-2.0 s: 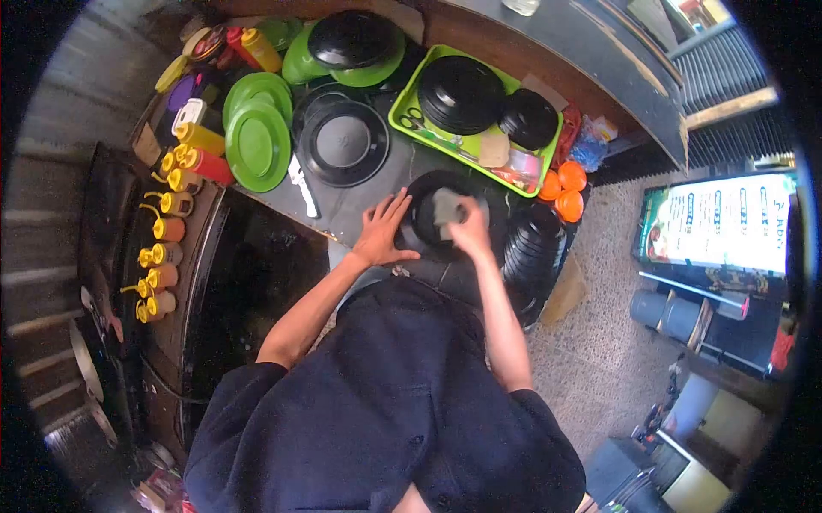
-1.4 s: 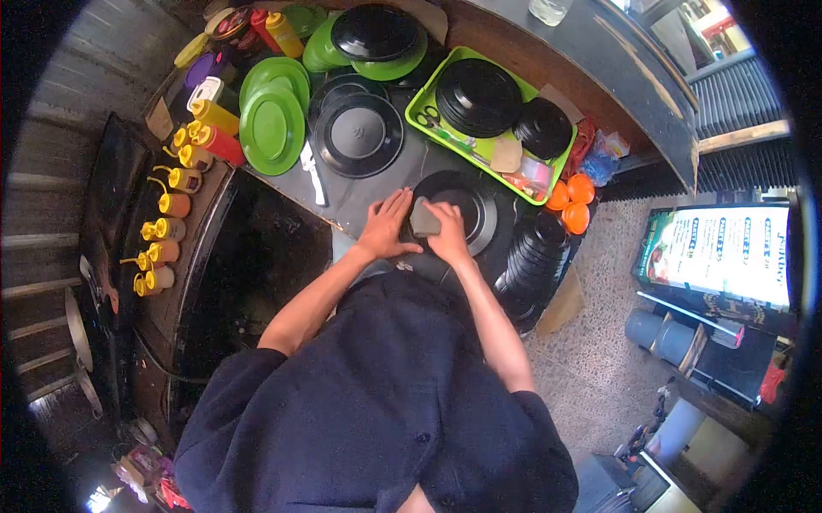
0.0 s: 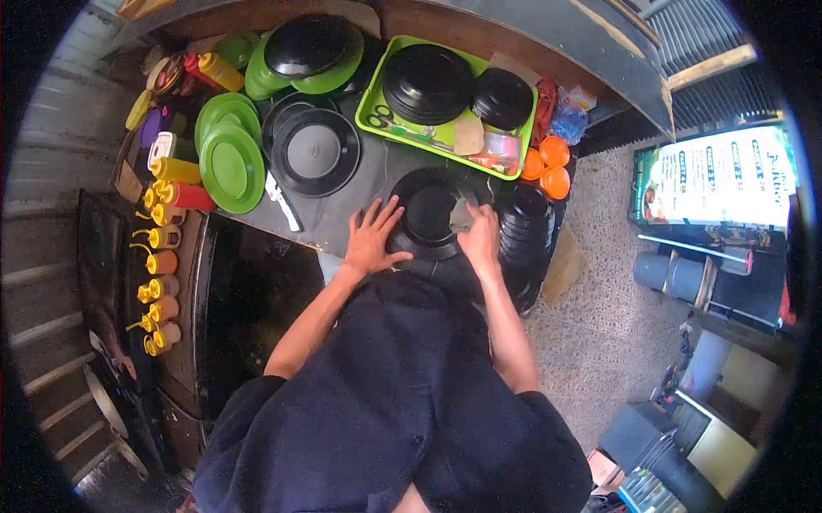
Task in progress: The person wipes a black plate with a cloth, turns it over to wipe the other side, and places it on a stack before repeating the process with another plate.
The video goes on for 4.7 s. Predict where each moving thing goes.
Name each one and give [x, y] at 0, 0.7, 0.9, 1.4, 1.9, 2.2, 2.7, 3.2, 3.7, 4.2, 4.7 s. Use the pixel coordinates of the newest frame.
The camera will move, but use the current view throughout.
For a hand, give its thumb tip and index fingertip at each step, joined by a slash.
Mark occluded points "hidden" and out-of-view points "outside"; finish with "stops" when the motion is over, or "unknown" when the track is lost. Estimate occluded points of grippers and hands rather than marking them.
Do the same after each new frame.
gray cloth: [461, 214] [426, 183] [406, 192] [435, 246] [449, 217] [419, 234] [480, 218] [477, 227] [488, 234] [469, 206] [391, 206]
black plate: [432, 214] [436, 209] [433, 204] [431, 205] [432, 206] [432, 205] [432, 206] [418, 204] [421, 204] [422, 214] [423, 215]
left hand: [411, 258]/[400, 207] [403, 252]/[389, 196] [405, 250]/[387, 194] [406, 250]/[386, 192] [408, 250]/[389, 195] [406, 252]/[388, 196] [392, 214]/[373, 191] [356, 186]/[366, 196] [370, 212]/[368, 195] [375, 219]/[376, 211] [375, 220]/[378, 214]
right hand: [466, 229]/[468, 203] [431, 197]/[437, 169] [413, 208]/[411, 177] [440, 255]/[433, 240] [460, 230]/[454, 207] [426, 245]/[416, 224] [482, 213]/[478, 206] [487, 223]/[474, 219] [500, 220]/[473, 209] [468, 215]/[474, 202] [402, 218]/[387, 199]

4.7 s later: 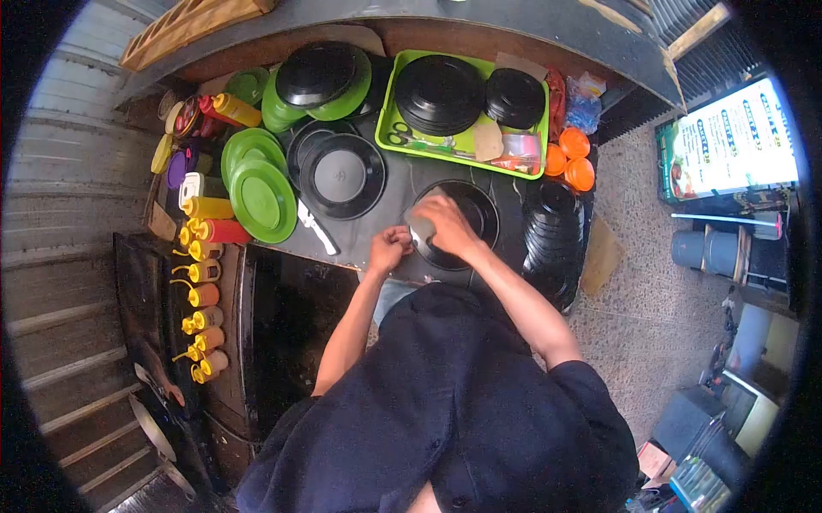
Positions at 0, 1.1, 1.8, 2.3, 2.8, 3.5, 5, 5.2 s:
gray cloth: [421, 221] [508, 241] [501, 164] [484, 111] [482, 112] [479, 115] [458, 213] [500, 237]
black plate: [455, 224] [446, 215] [446, 143] [440, 91] stops
black plate: [342, 176] [342, 176] [342, 176] [342, 176] [342, 176] [342, 176] [398, 203] [443, 228]
left hand: [409, 235]/[411, 229] [396, 225]/[397, 217] [396, 160]/[393, 144] [395, 102]/[385, 91] [402, 88]/[391, 88] [399, 93]/[395, 98] [358, 203]/[348, 202] [409, 231]/[397, 222]
right hand: [434, 231]/[417, 214] [517, 231]/[499, 217] [508, 158]/[498, 148] [491, 105]/[481, 104] [486, 104]/[480, 103] [483, 109]/[475, 104] [465, 209]/[447, 194] [508, 233]/[495, 222]

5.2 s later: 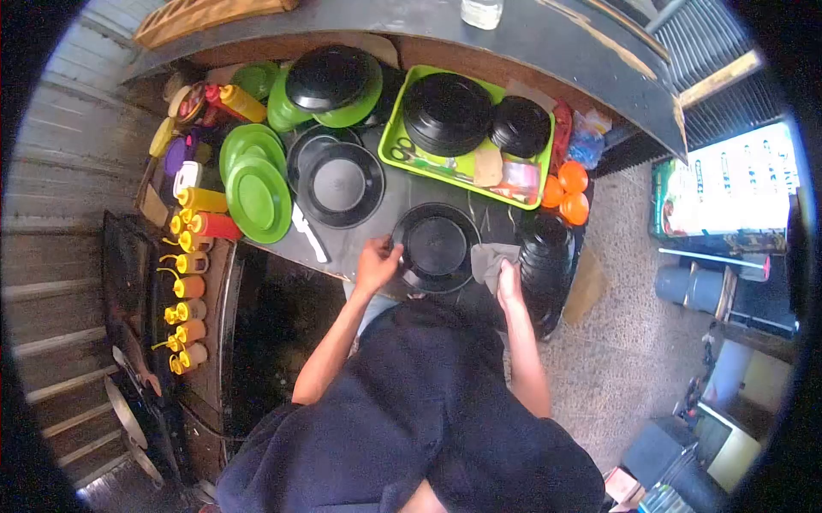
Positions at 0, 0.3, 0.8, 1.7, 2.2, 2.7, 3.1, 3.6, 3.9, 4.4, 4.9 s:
gray cloth: [491, 263] [495, 269] [475, 235] [404, 237] [466, 214] [482, 263] [439, 213] [410, 260] [419, 274] [472, 280] [481, 249]
left hand: [402, 248]/[390, 238] [422, 256]/[405, 237] [416, 284]/[409, 238] [418, 280]/[402, 239] [419, 279]/[404, 234] [418, 281]/[403, 235] [420, 280]/[400, 237] [413, 283]/[405, 235] [412, 292]/[406, 235] [421, 283]/[404, 233] [423, 281]/[405, 236]
right hand: [498, 260]/[487, 247] [505, 268]/[496, 262] [478, 251]/[476, 225] [416, 243]/[402, 226] [472, 226]/[467, 202] [478, 266]/[486, 249] [449, 222]/[439, 203] [413, 265]/[410, 256] [429, 287]/[418, 276] [471, 288]/[467, 270] [475, 256]/[488, 246]

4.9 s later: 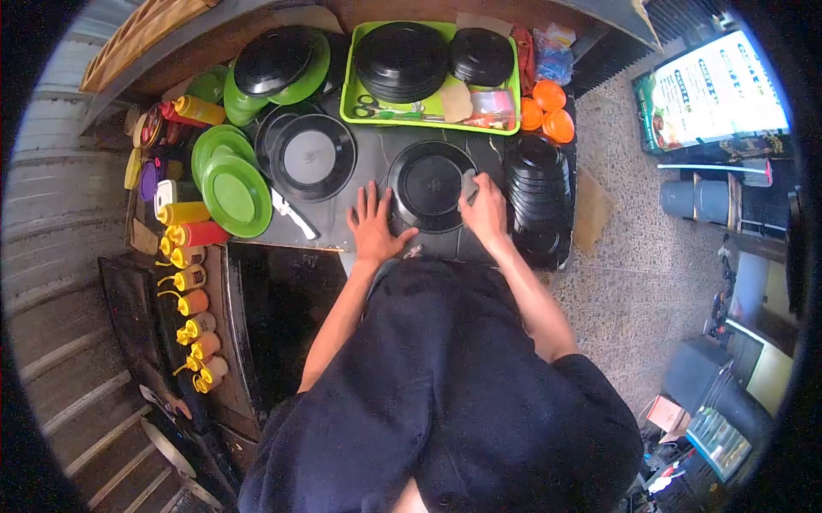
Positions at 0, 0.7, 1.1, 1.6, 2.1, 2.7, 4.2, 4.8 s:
gray cloth: [469, 185] [478, 178] [425, 152] [422, 155] [428, 216] [463, 218] [401, 165] [465, 207]
right hand: [464, 193]/[475, 180] [472, 181]/[482, 172] [429, 157]/[421, 140] [430, 164]/[419, 147] [444, 223]/[421, 209] [466, 226]/[459, 213] [409, 170]/[395, 160] [468, 194]/[469, 198]

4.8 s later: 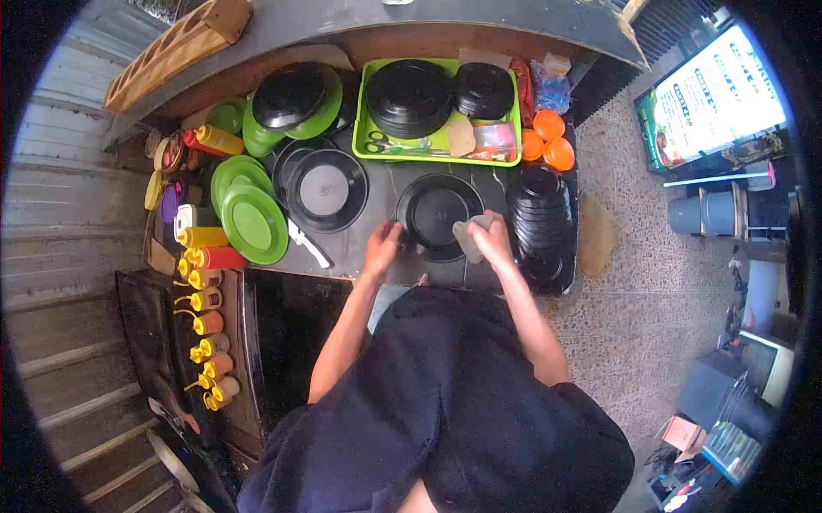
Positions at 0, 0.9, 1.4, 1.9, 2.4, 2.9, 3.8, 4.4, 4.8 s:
gray cloth: [470, 237] [492, 227] [485, 239] [457, 207] [422, 212] [421, 226] [466, 241] [451, 184] [405, 221]
left hand: [399, 224]/[394, 218] [393, 235]/[382, 211] [396, 237]/[389, 217] [424, 262]/[393, 216] [426, 272]/[396, 218] [426, 273]/[396, 218] unknown
right hand: [472, 224]/[474, 228] [488, 229]/[487, 229] [484, 241]/[485, 237] [459, 222]/[455, 196] [437, 220]/[427, 199] [433, 237]/[416, 215] [473, 254]/[470, 227] [449, 199]/[457, 169] [413, 237]/[407, 203]

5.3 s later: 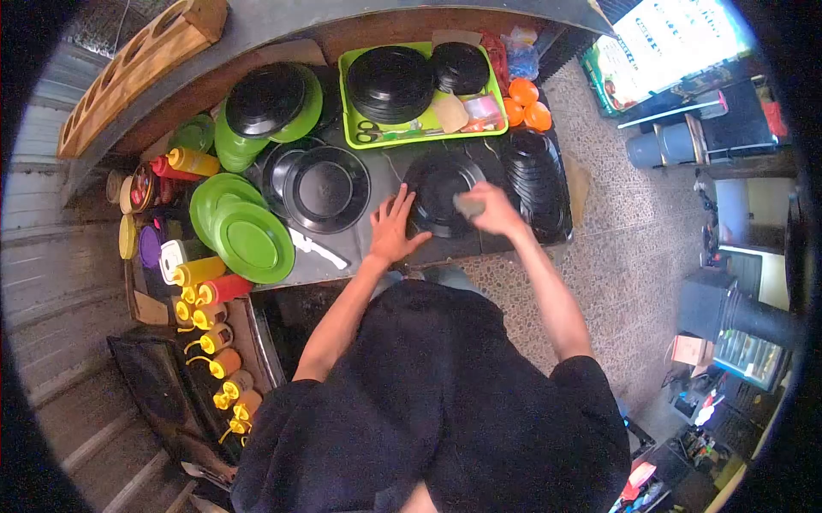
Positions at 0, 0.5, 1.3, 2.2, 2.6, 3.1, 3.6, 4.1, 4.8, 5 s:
gray cloth: [469, 205] [439, 224] [457, 226] [458, 197] [438, 202] [418, 195] [424, 187] [456, 171] [482, 205] [498, 199]
left hand: [428, 238]/[411, 194] [423, 235]/[412, 199] [429, 238]/[416, 202] [428, 238]/[416, 215] [431, 239]/[409, 210] [440, 242]/[395, 203] [441, 242]/[404, 200] [445, 241]/[411, 204] [435, 227]/[401, 203] [410, 210]/[404, 210]
right hand: [472, 214]/[461, 200] [452, 238]/[434, 215] [464, 236]/[458, 216] [470, 207]/[460, 187] [438, 206]/[436, 189] [429, 206]/[411, 178] [433, 201]/[417, 180] [464, 184]/[458, 159] [481, 191]/[476, 195] [499, 181]/[493, 189]

